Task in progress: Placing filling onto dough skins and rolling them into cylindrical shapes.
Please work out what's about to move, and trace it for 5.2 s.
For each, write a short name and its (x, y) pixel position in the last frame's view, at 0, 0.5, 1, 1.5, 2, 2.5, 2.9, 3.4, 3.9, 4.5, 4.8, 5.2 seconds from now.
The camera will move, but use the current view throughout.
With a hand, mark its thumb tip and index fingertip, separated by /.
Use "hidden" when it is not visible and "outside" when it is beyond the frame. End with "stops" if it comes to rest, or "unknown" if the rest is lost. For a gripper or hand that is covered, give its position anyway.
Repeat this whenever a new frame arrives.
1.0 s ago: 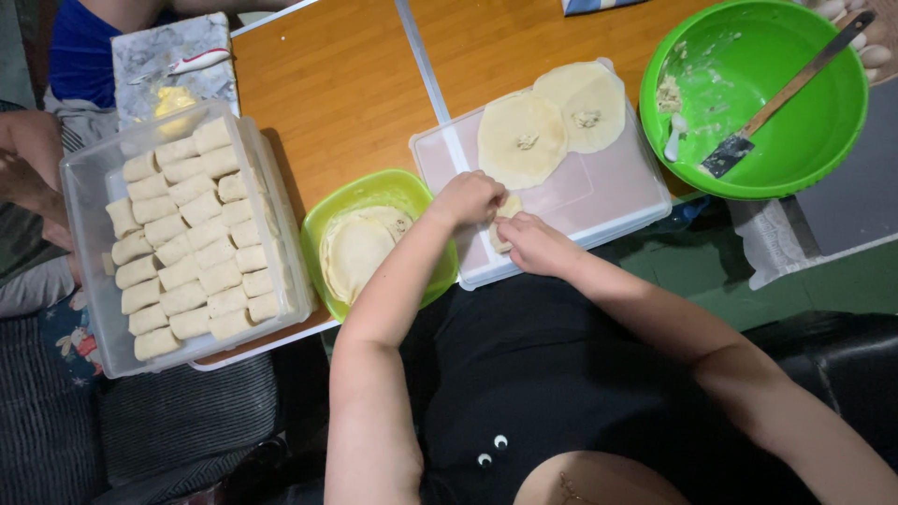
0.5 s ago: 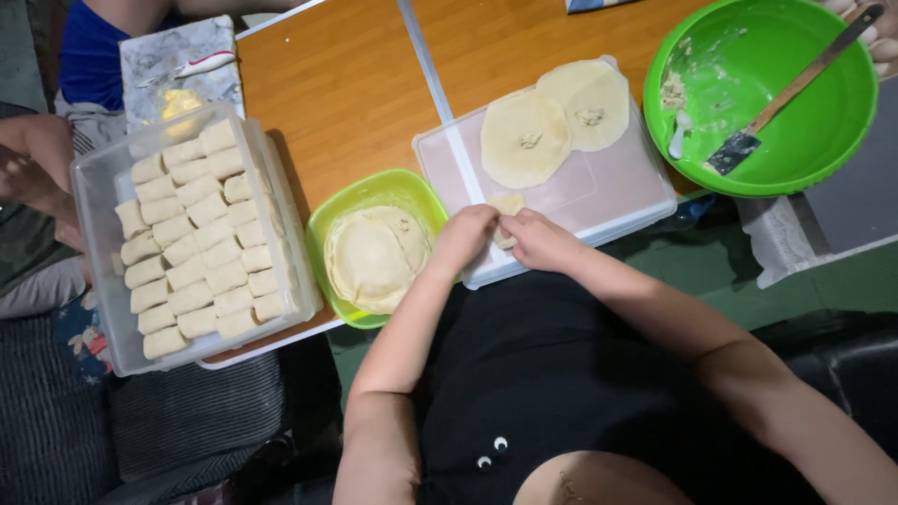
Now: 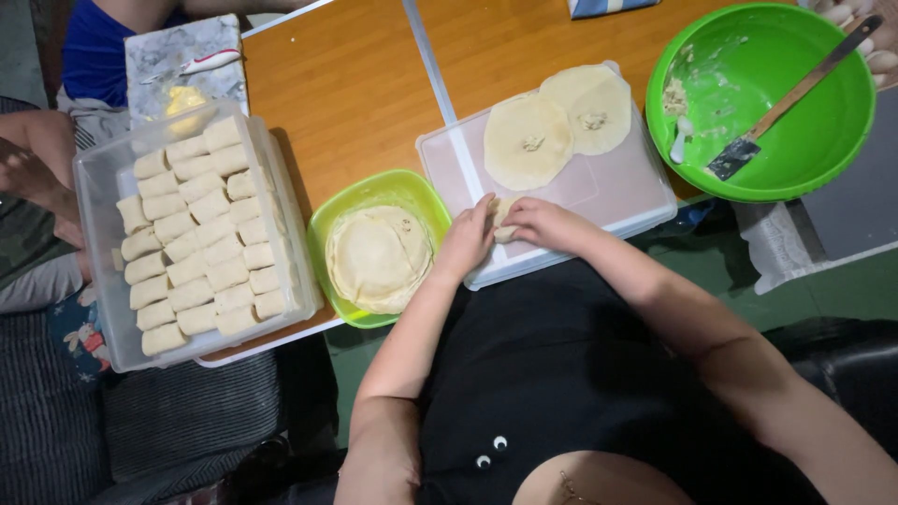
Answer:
left hand: (495, 229)/(490, 194) (497, 224)/(495, 217) (506, 250)/(500, 220) (503, 242)/(500, 219) (505, 239)/(501, 217) (504, 237)/(495, 226) (504, 234)/(495, 232) (497, 218)/(488, 210) (491, 229)/(495, 232) (508, 232)/(496, 208) (521, 239)/(502, 203) (528, 235)/(502, 201)
right hand: (514, 238)/(504, 227) (510, 224)/(511, 220) (522, 243)/(514, 217) (522, 239)/(517, 202) (522, 236)/(519, 219) (525, 233)/(519, 219) (522, 231)/(516, 221) (516, 229)/(504, 210) (514, 240)/(503, 211) (512, 231)/(513, 207) stops

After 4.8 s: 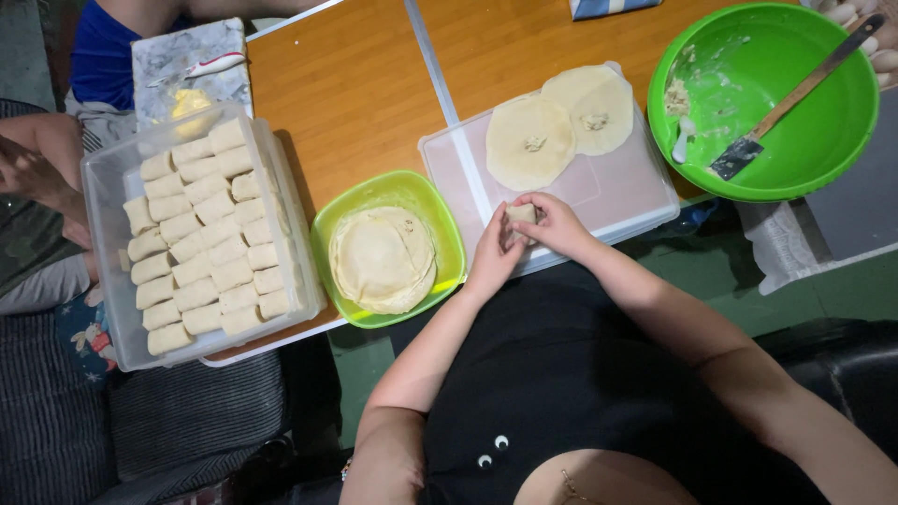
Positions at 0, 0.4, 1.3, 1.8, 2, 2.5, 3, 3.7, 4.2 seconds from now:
filled dough roll: (521, 215) (519, 215) (512, 225) (511, 205) (510, 204) (510, 206) (511, 213) (488, 204) (485, 207)
left hand: (523, 239)/(504, 202) (530, 235)/(505, 201) (518, 241)/(491, 187) (509, 226)/(496, 192) (505, 221)/(499, 199) (507, 218)/(500, 201) (508, 223)/(501, 202) (482, 212)/(476, 202) (483, 216)/(469, 198)
right hand: (515, 226)/(515, 205) (518, 222)/(513, 209) (521, 226)/(508, 192) (525, 209)/(518, 187) (525, 207)/(518, 187) (523, 213)/(518, 193) (517, 224)/(508, 207) (500, 212)/(493, 192) (495, 223)/(485, 187)

